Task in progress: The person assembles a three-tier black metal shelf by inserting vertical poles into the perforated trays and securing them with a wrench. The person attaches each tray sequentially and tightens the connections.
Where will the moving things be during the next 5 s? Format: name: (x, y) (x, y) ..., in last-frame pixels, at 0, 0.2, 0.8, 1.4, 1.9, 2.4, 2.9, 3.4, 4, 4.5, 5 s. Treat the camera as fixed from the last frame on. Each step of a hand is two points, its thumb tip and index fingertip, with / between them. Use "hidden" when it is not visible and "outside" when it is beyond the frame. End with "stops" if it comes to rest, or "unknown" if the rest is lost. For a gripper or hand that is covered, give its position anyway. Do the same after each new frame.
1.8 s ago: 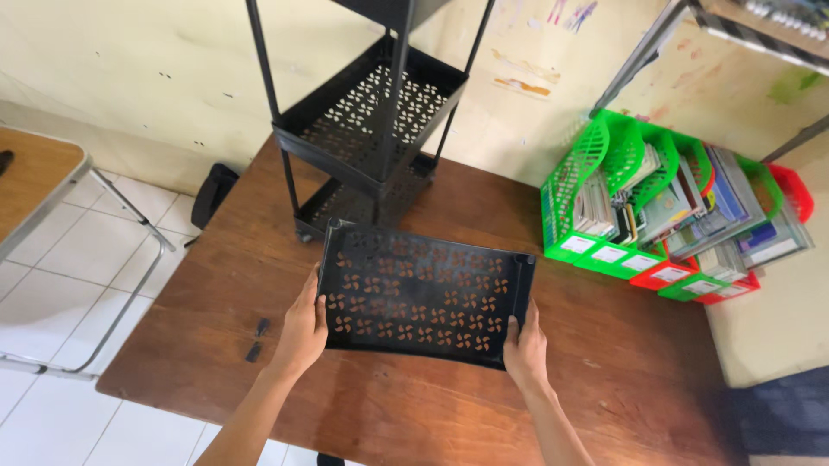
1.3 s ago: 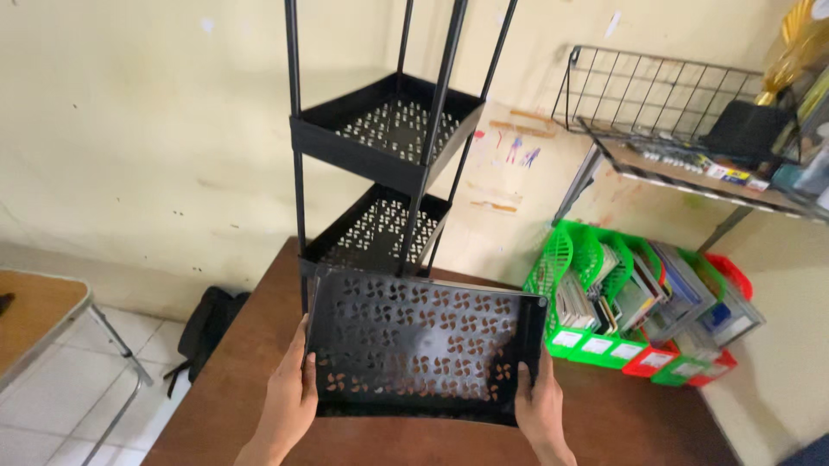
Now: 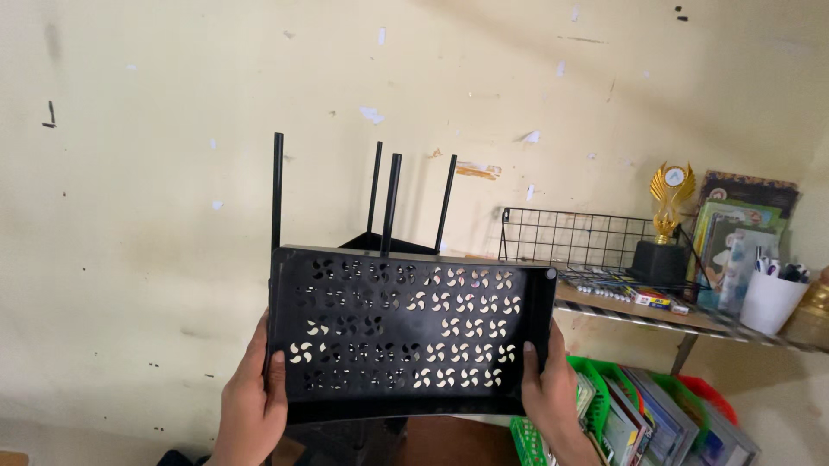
black perforated tray: (411, 334) (408, 351) outside outside outside outside hidden hidden hidden hidden hidden
black tiered shelf rack with poles: (369, 242) (369, 242) (369, 242) (369, 242) (369, 242) (369, 242) (369, 242) (369, 242) (367, 333) (357, 330) (367, 314)
left hand: (280, 354)/(268, 312) (277, 373)/(265, 332) outside outside outside outside (377, 434)/(363, 397) (403, 333)/(374, 289) (319, 267)/(338, 281) (263, 211)/(284, 233) (251, 192)/(273, 230)
right hand: (530, 347)/(548, 314) (529, 354)/(547, 326) outside outside outside outside (451, 418)/(460, 378) (424, 336)/(435, 297) (475, 268)/(496, 239) (491, 228)/(487, 234) (515, 215)/(495, 235)

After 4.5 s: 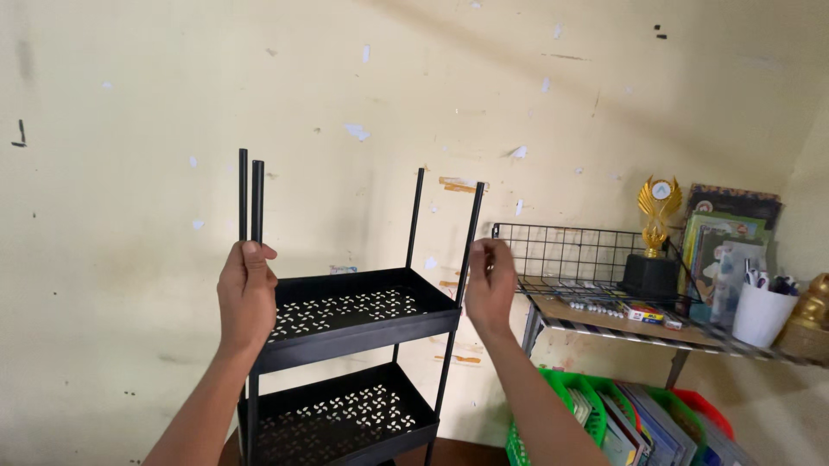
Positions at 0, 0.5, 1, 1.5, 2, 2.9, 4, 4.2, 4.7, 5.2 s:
black tiered shelf rack with poles: (347, 356) (356, 344) (360, 330) (361, 336) (363, 344) (368, 344) (382, 348) (376, 335) (352, 329) (364, 341)
left hand: (251, 244)/(272, 263) (238, 225)/(261, 260) (237, 235)/(258, 268) (319, 274)/(311, 260) (306, 237)/(318, 256) (327, 259)/(314, 236) (276, 231)/(286, 251) (290, 252)/(257, 216) (332, 257)/(352, 258) (301, 253)/(320, 284)
right hand: (476, 249)/(473, 253) (498, 235)/(480, 254) (486, 235)/(477, 267) (402, 236)/(390, 256) (439, 233)/(465, 210) (370, 270)/(386, 242) (518, 287)/(502, 314) (494, 277)/(470, 299) (441, 250)/(476, 232) (452, 263)/(435, 294)

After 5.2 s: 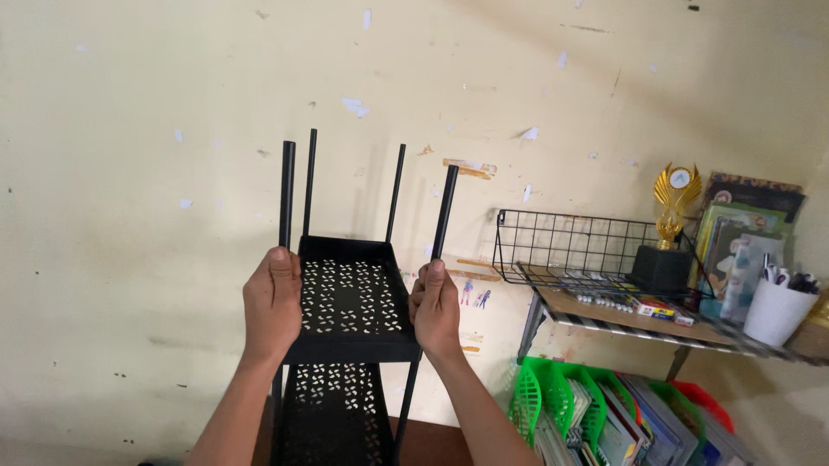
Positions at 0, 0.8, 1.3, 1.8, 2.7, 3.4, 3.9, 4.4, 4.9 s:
black perforated tray: hidden hidden hidden hidden outside outside outside outside (414, 312)
black tiered shelf rack with poles: (345, 343) (371, 341) (380, 345) (380, 280) stops
left hand: (278, 248)/(300, 281) (248, 264)/(283, 238) (270, 243)/(283, 256) (272, 427)/(267, 398) outside outside outside outside/(252, 429) (256, 322)/(235, 256)
right hand: (441, 263)/(422, 293) (452, 280)/(470, 255) (517, 274)/(504, 286) (543, 434)/(545, 425) outside outside outside outside/(589, 444) (558, 336)/(597, 290)

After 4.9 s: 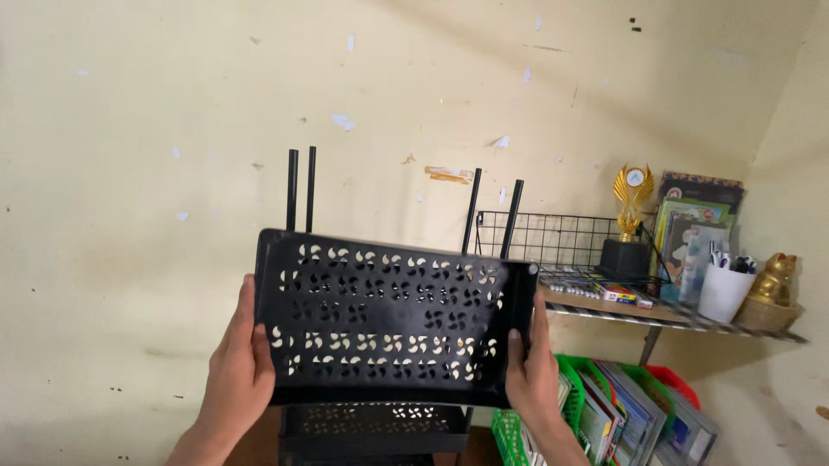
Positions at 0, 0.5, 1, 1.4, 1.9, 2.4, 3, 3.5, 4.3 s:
black perforated tray: (395, 321) (396, 210) (404, 147) (394, 145) (390, 141) (384, 145) (387, 145) (384, 149) (356, 147)
left hand: (261, 337)/(244, 281) (268, 214)/(249, 160) (284, 120)/(282, 97) (310, 156)/(270, 107) (310, 150)/(277, 111) (290, 125)/(287, 126) (292, 125)/(282, 115) (279, 132)/(267, 107) (458, 190)/(466, 148)
right hand: (515, 336)/(543, 296) (516, 234)/(549, 193) (532, 156)/(535, 140) (491, 187)/(509, 149) (492, 167)/(507, 148) (511, 154)/(504, 142) (517, 178)/(510, 154) (529, 169)/(508, 153) (458, 202)/(469, 171)

